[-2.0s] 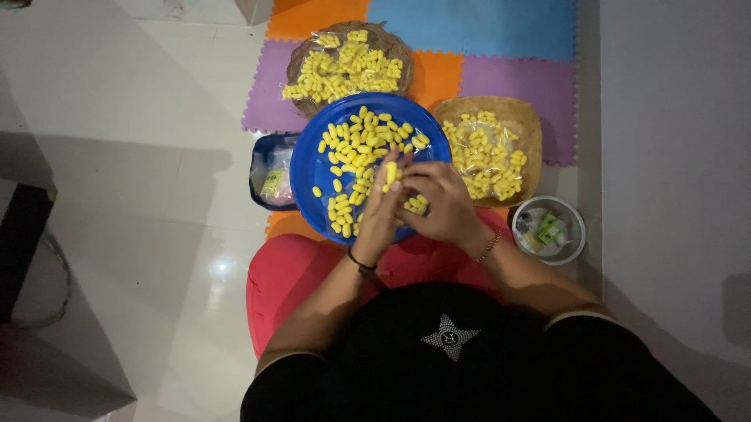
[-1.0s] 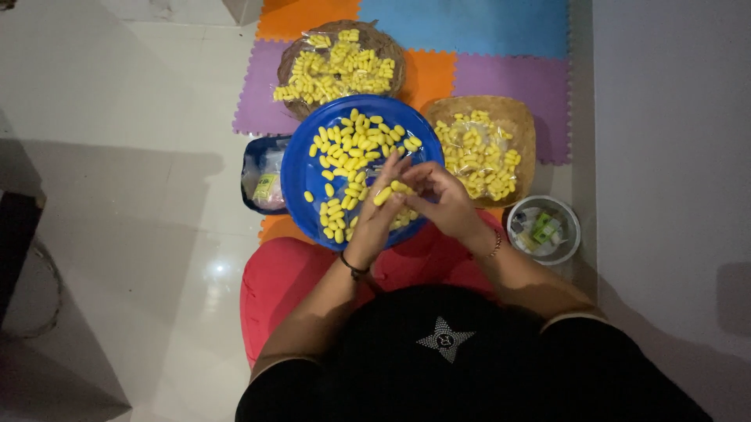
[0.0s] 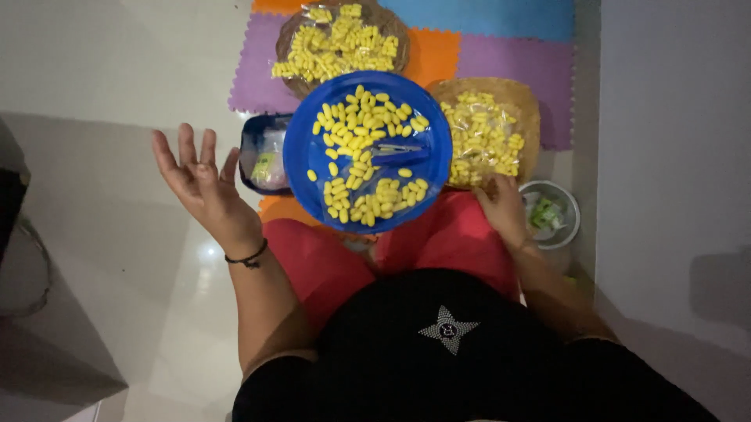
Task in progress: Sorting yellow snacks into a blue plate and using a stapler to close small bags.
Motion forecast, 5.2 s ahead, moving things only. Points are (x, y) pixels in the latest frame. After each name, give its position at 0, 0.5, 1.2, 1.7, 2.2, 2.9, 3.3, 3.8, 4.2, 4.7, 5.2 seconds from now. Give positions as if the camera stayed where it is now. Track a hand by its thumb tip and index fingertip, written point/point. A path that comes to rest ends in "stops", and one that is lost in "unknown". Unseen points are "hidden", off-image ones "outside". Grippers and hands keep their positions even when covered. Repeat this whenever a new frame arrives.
small clear bag of yellow snacks: (337, 199) (337, 199) (337, 199) (337, 199) (346, 205) (353, 178) (356, 151) (361, 134) (365, 140) (369, 162) (370, 167)
left hand: (201, 163)/(155, 138) (241, 157)/(203, 133) (358, 209)/(354, 182) (339, 228)/(350, 190) (335, 205)/(346, 187) (341, 151)/(340, 158) (353, 119)/(354, 132) (356, 133)/(357, 135) (358, 147)/(361, 145) (363, 156)/(366, 155) (362, 159)/(365, 160)
right hand: (473, 188)/(483, 182) (499, 249)/(509, 249) (464, 228)/(472, 203) (465, 227)/(474, 203) (465, 226)/(474, 203) (380, 180)/(382, 135) (354, 145)/(358, 125) (366, 145)/(364, 142) (368, 153)/(380, 161) (380, 144)/(379, 147) (376, 153)/(374, 152)

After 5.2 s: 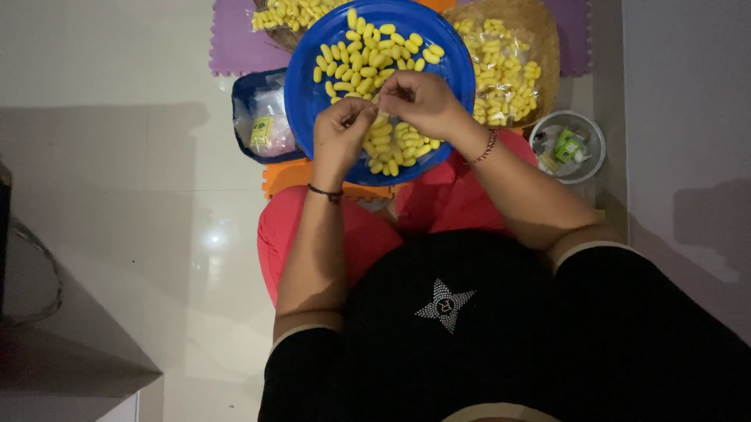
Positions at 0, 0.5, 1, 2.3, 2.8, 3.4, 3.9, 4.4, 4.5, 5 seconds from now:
blue stapler: (419, 100) (419, 100) (419, 100) (407, 98) (403, 104) (401, 113) (397, 98) (393, 104) (394, 104) (392, 109)
small clear bag of yellow snacks: (378, 124) (374, 121) (369, 118) (372, 115) (373, 121) (376, 122) (362, 107) (366, 115) stops
left hand: (370, 113)/(374, 113) (362, 107)/(368, 102) (364, 108)/(360, 101) (384, 108)/(377, 101) (387, 127)/(379, 97) (396, 129)/(384, 103) (366, 105)/(364, 96) (376, 107)/(367, 96) (375, 109)/(368, 94) (390, 125)/(374, 95)
right hand: (384, 104)/(382, 104) (384, 107)/(382, 98) (399, 51)/(405, 53) (418, 109)/(416, 75) (416, 114)/(414, 84) (408, 124)/(406, 92) (403, 113)/(403, 66) (406, 114)/(398, 79) (406, 114)/(400, 80) (400, 118)/(395, 82)

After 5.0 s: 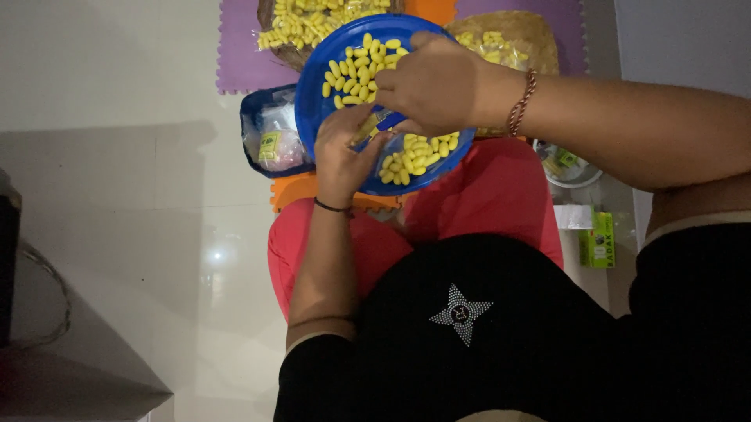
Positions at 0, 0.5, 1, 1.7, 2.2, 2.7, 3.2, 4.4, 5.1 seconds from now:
blue stapler: (390, 121) (396, 64) (392, 98) (443, 95) stops
small clear bag of yellow snacks: (365, 130) (339, 126) (349, 142) (542, 59) hidden hidden hidden hidden hidden
small clear bag of yellow snacks: hidden (391, 133) (391, 133) (391, 133) (391, 133) (412, 121) (418, 119) (416, 130) (409, 138)
left hand: (388, 136)/(371, 108) (340, 121)/(331, 110) (331, 132)/(332, 124) (377, 139)/(367, 122) (404, 146)/(380, 129) (389, 139)/(376, 127) (390, 134)/(383, 123) (379, 136)/(379, 135) (390, 143)/(382, 142)
right hand: (397, 129)/(392, 95) (394, 81)/(395, 39) (376, 113)/(386, 75) (534, 70)/(574, 34) (496, 180)/(502, 158) (505, 175)/(506, 166) (501, 173)/(504, 166) (500, 169)/(501, 165) (512, 161)/(508, 153)

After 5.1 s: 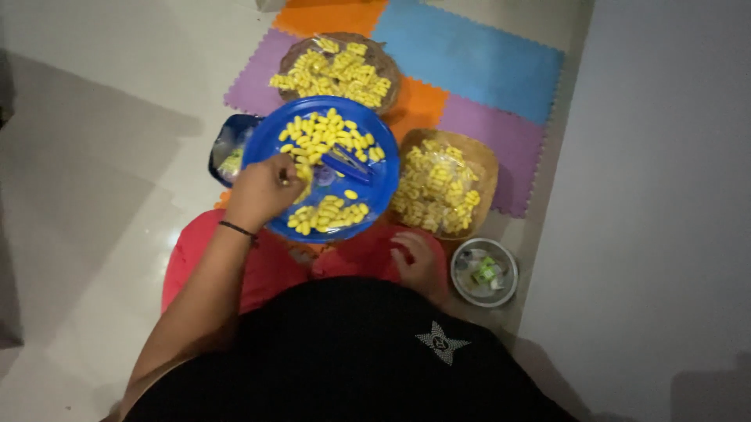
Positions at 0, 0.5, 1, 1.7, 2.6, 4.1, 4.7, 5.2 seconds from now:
blue stapler: (347, 165) (347, 165) (347, 165) (347, 165) hidden (377, 173) stops
small clear bag of yellow snacks: (302, 178) (293, 183) (294, 185) (308, 189) (303, 167) (299, 154) (306, 156) (308, 157)
left hand: (295, 184)/(290, 181) (319, 193)/(318, 181) (335, 195)/(340, 186) (349, 203)/(340, 197) (339, 174)/(341, 170) (343, 169)/(342, 162) (345, 173)/(340, 160) (347, 174)/(346, 164)
right hand: (393, 248)/(392, 240) (354, 212)/(356, 178) (354, 194)/(354, 187) (358, 197)/(357, 198) (353, 170)/(352, 165) (375, 192)/(387, 154) (375, 185)/(386, 162) (375, 187)/(390, 172)

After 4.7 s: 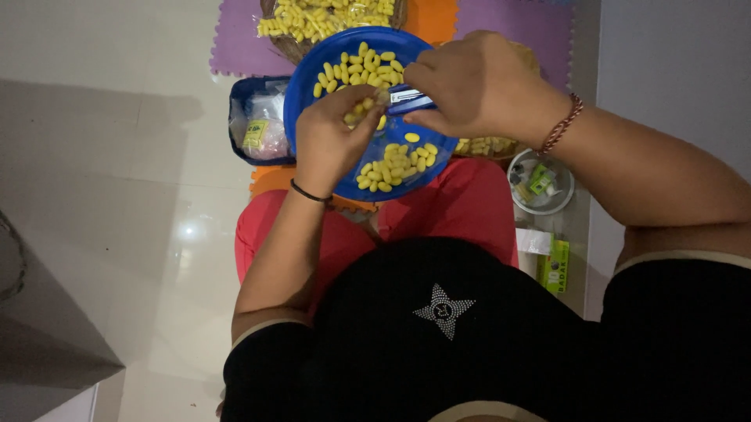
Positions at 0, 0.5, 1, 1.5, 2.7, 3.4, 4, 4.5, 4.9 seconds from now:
blue stapler: (411, 100) (414, 102) (411, 105) (413, 113) (386, 138) stops
small clear bag of yellow snacks: (363, 109) (363, 110) (367, 115) (375, 121) (347, 129) (437, 142) hidden hidden hidden
left hand: (379, 107)/(369, 93) (382, 107)/(377, 95) (381, 115)/(380, 100) (400, 137)/(391, 98) (345, 144)/(340, 124) (397, 165)/(393, 126) (263, 137)/(251, 125) (388, 196)/(388, 163) (392, 172)/(387, 160)
right hand: (416, 111)/(423, 78) (416, 113)/(429, 89) (417, 120)/(427, 88) (408, 124)/(431, 97) (379, 157)/(378, 121) (432, 151)/(437, 134) (474, 163)/(477, 138) (507, 220)/(514, 226) (496, 212)/(509, 212)

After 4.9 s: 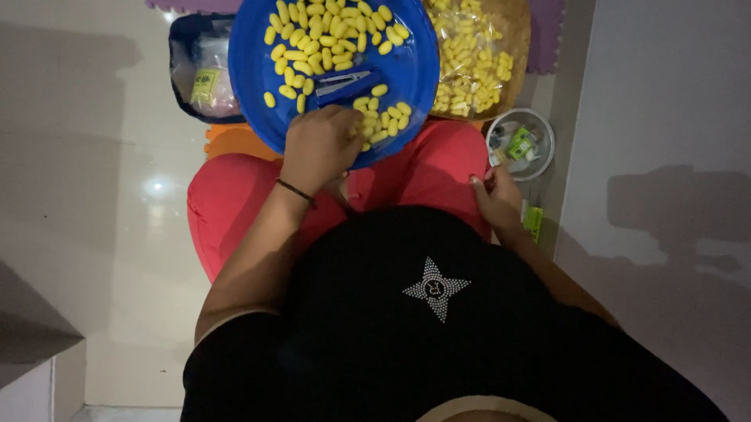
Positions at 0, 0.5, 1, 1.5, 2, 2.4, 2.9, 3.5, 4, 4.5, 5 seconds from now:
blue stapler: (347, 86) (347, 86) (347, 86) (347, 86) (347, 86) (347, 86) (347, 86) (347, 86) (345, 89) (401, 10) (412, 57)
small clear bag of yellow snacks: (363, 122) (359, 114) (350, 111) (341, 90) (340, 91) (349, 118) (342, 105) (309, 97) (309, 97) (305, 90) (339, 83)
left hand: (364, 134)/(358, 120) (351, 108)/(349, 108) (342, 86)/(336, 93) (342, 94)/(339, 91) (339, 101)/(334, 79) (334, 90)/(335, 90) (349, 88)/(347, 86) (312, 81)/(310, 73) (320, 86)/(319, 77) (324, 85)/(322, 72) (356, 80)/(351, 75)
right hand: (472, 177)/(485, 177) (463, 163)/(474, 142) (357, 109)/(355, 95) (356, 98)/(357, 92) (352, 97)/(356, 96) (356, 85)/(359, 99) (355, 85)/(359, 88) (346, 115)/(351, 78) (351, 110)/(341, 67) (403, 38)/(394, 2) (395, 93)/(386, 40)

